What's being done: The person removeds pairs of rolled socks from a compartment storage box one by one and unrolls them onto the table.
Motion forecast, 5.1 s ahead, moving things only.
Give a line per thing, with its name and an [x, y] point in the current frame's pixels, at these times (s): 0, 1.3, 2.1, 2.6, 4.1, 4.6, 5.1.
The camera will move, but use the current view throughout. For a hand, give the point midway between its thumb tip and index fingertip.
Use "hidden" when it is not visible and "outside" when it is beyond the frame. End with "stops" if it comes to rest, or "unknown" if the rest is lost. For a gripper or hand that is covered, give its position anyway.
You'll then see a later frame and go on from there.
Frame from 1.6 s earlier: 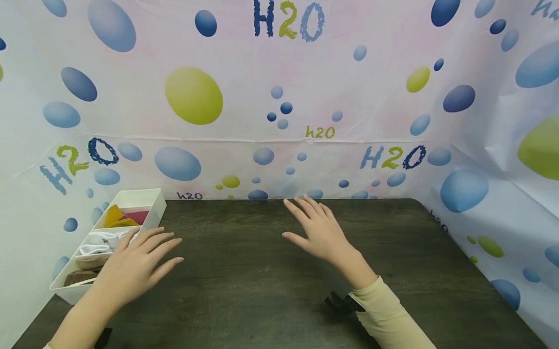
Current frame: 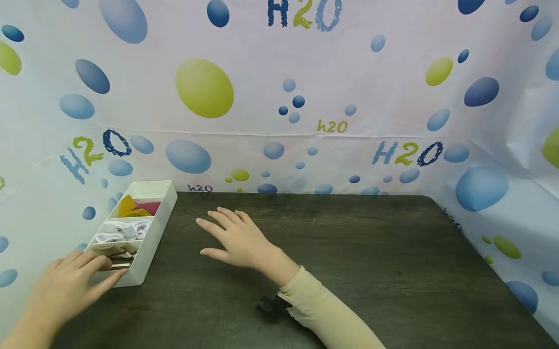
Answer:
brown and white striped socks: [116, 258] [116, 258] [107, 258] [105, 259] [109, 251] [117, 236] [142, 237]
left hand: [117, 277] [104, 277] stops
right hand: [198, 237] [133, 255] [123, 266] [120, 267] [122, 258] [132, 242] [157, 239]

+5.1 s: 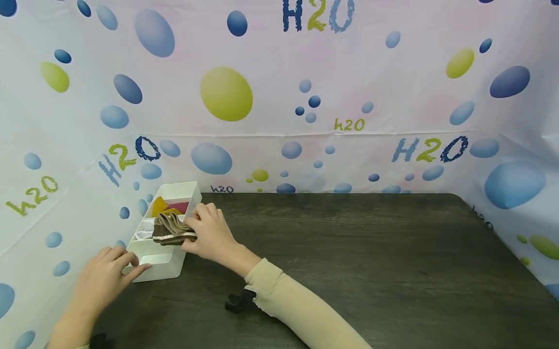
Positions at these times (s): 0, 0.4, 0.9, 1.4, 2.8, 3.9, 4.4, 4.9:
brown and white striped socks: [173, 230] [209, 231] [247, 229] [288, 223] [345, 234] [346, 236] stops
left hand: [138, 271] [141, 272] [152, 263] [181, 241] [309, 218] [334, 239] [339, 249] [338, 249]
right hand: [184, 235] [221, 235] [258, 233] [299, 228] [352, 239] [354, 239] [355, 235] [359, 225]

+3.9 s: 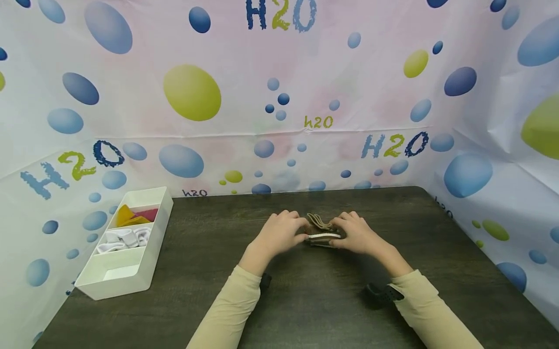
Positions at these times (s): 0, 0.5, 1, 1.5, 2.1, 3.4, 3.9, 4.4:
brown and white striped socks: [321, 232] [321, 233] [324, 232] [324, 232] [329, 237] [317, 250] [313, 251] [312, 250]
left hand: [309, 235] [314, 245] [313, 245] [314, 245] [323, 246] [312, 241] stops
right hand: [329, 234] [329, 230] [333, 221] [335, 230] [342, 239] [320, 279] [310, 285] [308, 286]

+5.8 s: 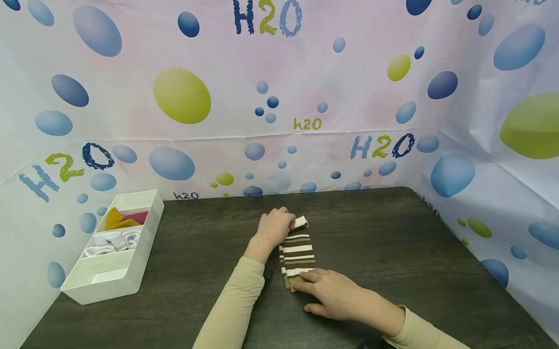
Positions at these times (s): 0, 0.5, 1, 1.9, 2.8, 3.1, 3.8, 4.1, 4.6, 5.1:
brown and white striped socks: [297, 251] [297, 247] [297, 247] [296, 244] [294, 238] [293, 239] [293, 239] [291, 237] [291, 234] [294, 227]
left hand: [289, 228] [287, 224] [295, 225] [287, 221] [278, 210] [280, 213] [282, 213] [276, 213] [264, 218] [258, 229]

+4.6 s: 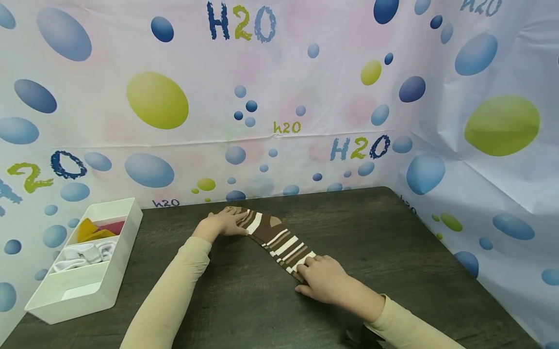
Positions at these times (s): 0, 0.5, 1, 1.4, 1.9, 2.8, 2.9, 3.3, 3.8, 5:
brown and white striped socks: [273, 237] [276, 230] [278, 231] [280, 231] [284, 234] [300, 249] [301, 249] [303, 251] [308, 253] [309, 252]
left hand: [246, 222] [240, 233] [242, 244] [245, 255] [256, 275] [292, 320] [296, 324] [305, 337] [333, 338] [297, 255]
right hand: [299, 285] [311, 263] [314, 247] [316, 237] [316, 228] [318, 227] [317, 227] [312, 227] [309, 227] [326, 223]

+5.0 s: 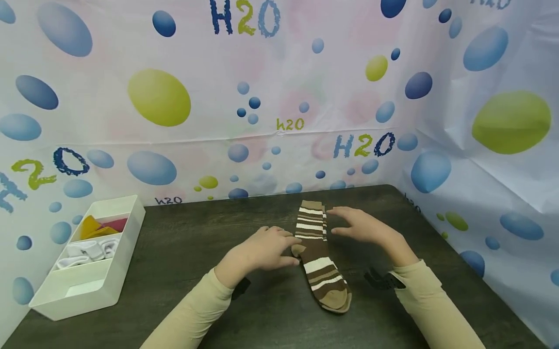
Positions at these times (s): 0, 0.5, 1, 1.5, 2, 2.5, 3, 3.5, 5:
brown and white striped socks: [314, 252] [314, 252] [314, 251] [340, 241] [361, 238] [379, 234] [392, 231] stops
left hand: [300, 254] [298, 229] [309, 231] [329, 223] [347, 220] unknown
right hand: [330, 222] [321, 272] [322, 300] [346, 281] [371, 275] [395, 269] [408, 263] [415, 253] [418, 256]

